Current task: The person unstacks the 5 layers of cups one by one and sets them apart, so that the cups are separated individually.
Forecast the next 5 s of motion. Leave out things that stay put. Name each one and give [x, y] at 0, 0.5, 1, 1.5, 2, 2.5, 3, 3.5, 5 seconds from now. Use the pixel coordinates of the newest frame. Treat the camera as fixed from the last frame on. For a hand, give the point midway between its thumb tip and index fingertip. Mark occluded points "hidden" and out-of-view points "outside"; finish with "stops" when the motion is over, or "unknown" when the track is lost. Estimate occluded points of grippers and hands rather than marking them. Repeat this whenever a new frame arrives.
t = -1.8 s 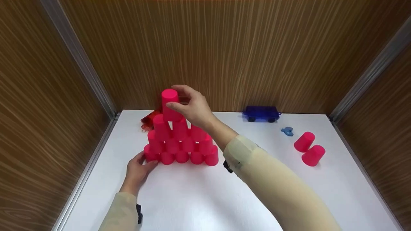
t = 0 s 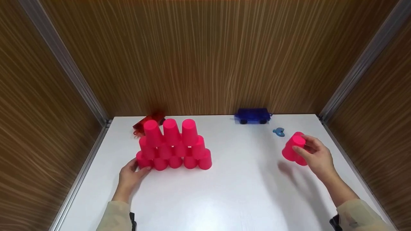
pink plastic cup: [293, 148] [305, 165] [314, 171] stops
right hand: [301, 140] [313, 156] [322, 163] [324, 163] [323, 163] [323, 163] [324, 161] [313, 131] [190, 123]

